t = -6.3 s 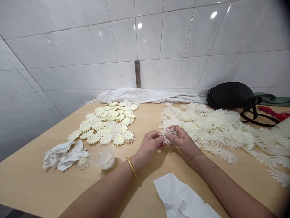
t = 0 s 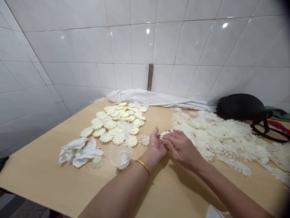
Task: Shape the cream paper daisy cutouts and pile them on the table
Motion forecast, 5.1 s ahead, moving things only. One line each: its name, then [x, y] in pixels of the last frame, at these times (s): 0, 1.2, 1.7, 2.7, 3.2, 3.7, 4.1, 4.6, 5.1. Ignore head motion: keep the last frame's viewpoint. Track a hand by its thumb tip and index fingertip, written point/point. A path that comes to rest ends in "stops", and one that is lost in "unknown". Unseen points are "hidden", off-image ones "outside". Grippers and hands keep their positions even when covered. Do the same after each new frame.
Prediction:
white tissue sheet: [217, 213] [217, 213] [212, 178] [166, 164] [157, 165] stops
stack of cream paper daisies: [165, 135] [167, 138] [170, 141] [197, 138] [191, 138] [184, 137] [181, 141] [182, 145] [175, 145]
left hand: [158, 128]/[167, 131] [170, 132]/[168, 137] [166, 131]/[173, 136] [174, 185]/[168, 184] [180, 138]/[179, 147] [177, 138]/[178, 142] [175, 135]/[179, 143] [186, 143]/[187, 150] [181, 141]/[174, 143]
right hand: [163, 143]/[158, 145] [179, 141]/[173, 133] [179, 133]/[174, 125] [196, 129]/[192, 136] [189, 132]/[188, 133] [184, 136]/[182, 134] [179, 142]/[177, 142] [181, 136]/[182, 150] [179, 144]/[179, 142]

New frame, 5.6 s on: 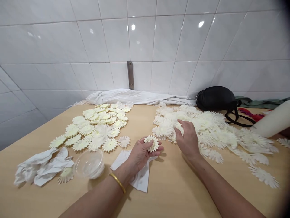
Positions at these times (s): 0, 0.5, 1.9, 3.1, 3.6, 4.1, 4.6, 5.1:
left hand: [157, 141]/[156, 141] [154, 138]/[153, 143] [157, 137]/[155, 145] [160, 142]/[157, 148] [155, 135]/[154, 148] [152, 132]/[155, 150] [160, 142]/[157, 146] [160, 143]/[156, 145]
right hand: [175, 128]/[174, 125] [158, 133]/[157, 131] [159, 137]/[155, 136] [175, 129]/[173, 128] [159, 136]/[155, 139] [158, 137]/[157, 144] [164, 133]/[167, 139] [173, 130]/[176, 127]

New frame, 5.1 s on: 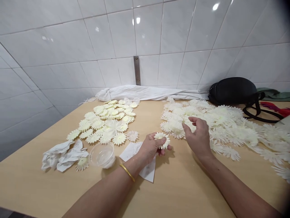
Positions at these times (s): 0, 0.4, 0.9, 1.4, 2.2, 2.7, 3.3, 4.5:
stack of cream paper daisies: [162, 140] [163, 141] [173, 134] [172, 136] [165, 139] [161, 138] stops
left hand: [170, 137]/[165, 140] [172, 138]/[167, 141] [171, 139]/[164, 142] [168, 137]/[164, 140] [168, 134]/[165, 138] [169, 137]/[166, 134] [167, 130]/[167, 141] [168, 136]/[166, 141]
right hand: [183, 124]/[186, 121] [166, 135]/[164, 138] [176, 126]/[178, 132] [172, 130]/[172, 131] [183, 124]/[183, 121] [177, 128]/[174, 128] [168, 132]/[166, 137] [178, 128]/[180, 128]

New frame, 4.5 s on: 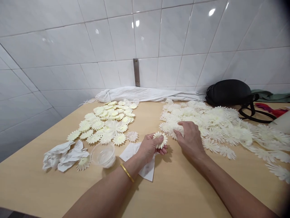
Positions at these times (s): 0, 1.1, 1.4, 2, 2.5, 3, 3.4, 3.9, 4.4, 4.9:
stack of cream paper daisies: [160, 140] [157, 133] [164, 133] [146, 130] [157, 135] [161, 140] [160, 139] stops
left hand: [166, 136]/[164, 140] [151, 122]/[157, 123] [167, 135]/[165, 130] [151, 125]/[149, 128] [162, 132]/[160, 138] [171, 141]/[167, 142] [168, 142]/[167, 138] [167, 138]/[165, 136] [163, 132]/[166, 137] [171, 143]/[167, 138]
right hand: [176, 128]/[178, 128] [174, 125]/[174, 132] [168, 130]/[170, 139] [163, 141]/[157, 137] [173, 130]/[169, 128] [166, 134]/[167, 138] [165, 135]/[168, 137] [166, 133]/[171, 139] [166, 133]/[169, 140] [168, 130]/[172, 142]

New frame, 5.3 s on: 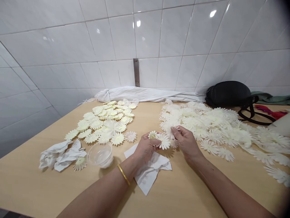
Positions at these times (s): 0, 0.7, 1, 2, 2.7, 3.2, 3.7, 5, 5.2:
left hand: [164, 142]/[161, 136] [162, 142]/[158, 136] [163, 139]/[159, 136] [162, 139]/[158, 138] [166, 137]/[164, 139] [160, 132]/[159, 138] [162, 135]/[158, 135] [157, 131]/[155, 134] [159, 135]/[155, 133]
right hand: [172, 128]/[174, 136] [168, 133]/[166, 130] [165, 134]/[170, 141] [173, 128]/[174, 131] [166, 131]/[170, 142] [169, 128]/[174, 138] [164, 137]/[164, 142] [161, 116]/[163, 115] [164, 116]/[164, 118]

